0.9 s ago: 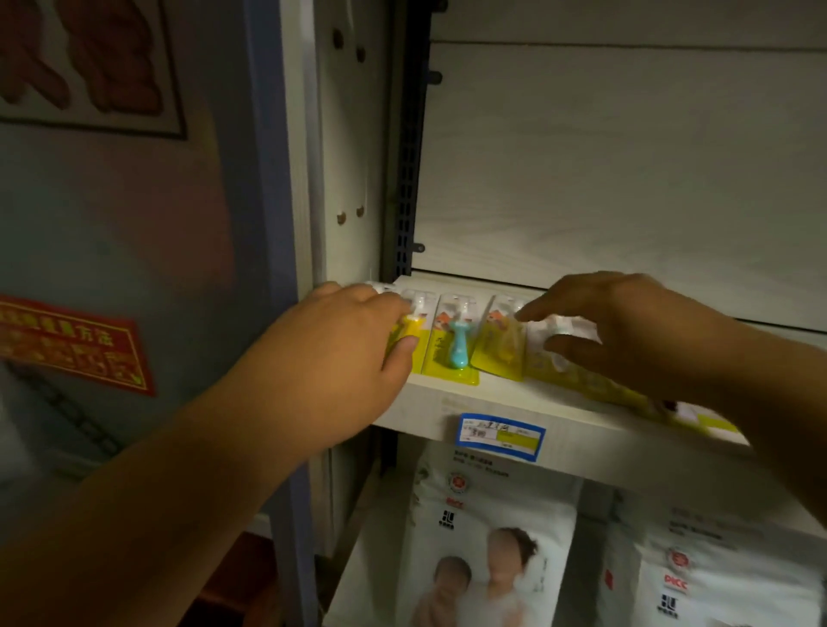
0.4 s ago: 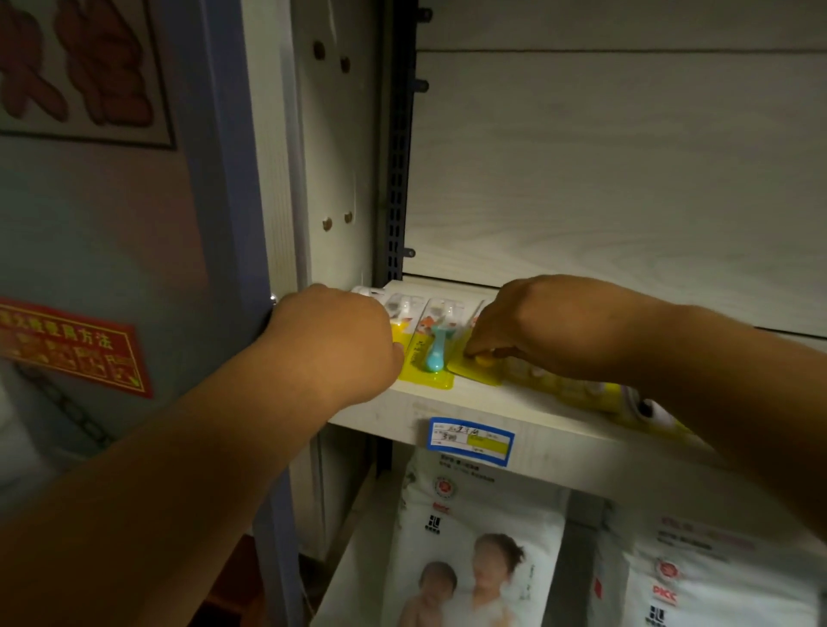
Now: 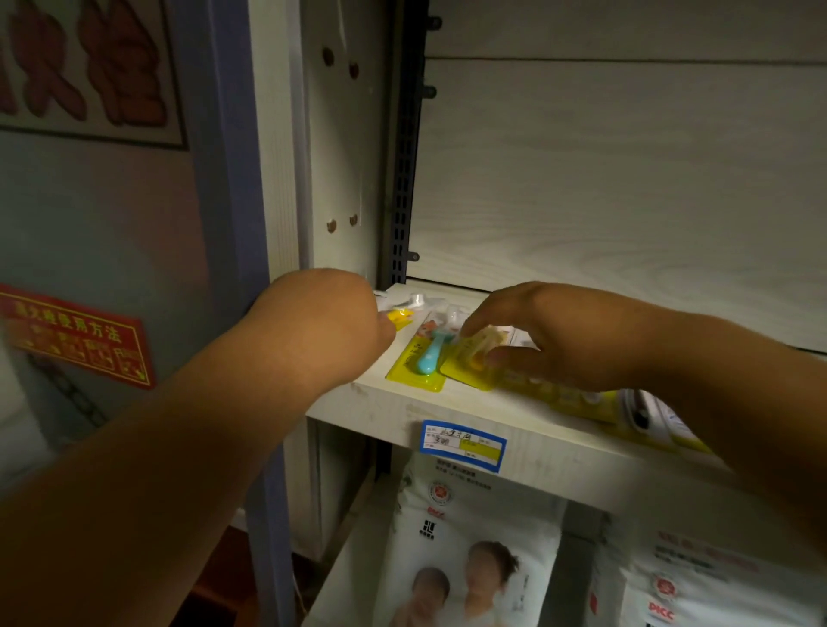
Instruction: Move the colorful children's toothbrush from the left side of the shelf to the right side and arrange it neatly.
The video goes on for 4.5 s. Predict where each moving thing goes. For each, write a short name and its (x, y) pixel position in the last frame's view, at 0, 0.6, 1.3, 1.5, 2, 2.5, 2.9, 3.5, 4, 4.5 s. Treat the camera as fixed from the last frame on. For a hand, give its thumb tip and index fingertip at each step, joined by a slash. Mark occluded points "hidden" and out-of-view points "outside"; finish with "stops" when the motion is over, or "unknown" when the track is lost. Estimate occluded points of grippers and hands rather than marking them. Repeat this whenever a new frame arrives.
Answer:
yellow children's toothbrush pack: (399, 315) (391, 313) (472, 258) (488, 280) (438, 332) (431, 360) (445, 355) (448, 349) stops
blue children's toothbrush pack: (429, 350) (429, 350) (429, 350) (430, 345) (395, 324) (397, 324) (403, 333) (418, 336) stops
left hand: (386, 306)/(354, 322) (375, 299)/(362, 273) (452, 281)/(444, 274) (453, 364)/(451, 324) (395, 336)/(399, 345) (391, 345)/(417, 326) (411, 372)/(455, 328) (433, 379)/(463, 327) (566, 439)/(568, 389) (610, 464)/(595, 413)
right hand: (479, 350)/(450, 325) (434, 305)/(422, 287) (486, 252)/(496, 210) (504, 274)/(489, 251) (468, 298)/(457, 289) (452, 336)/(434, 328) (516, 379)/(485, 342) (588, 368)/(552, 305) (729, 464)/(645, 388) (737, 503)/(671, 392)

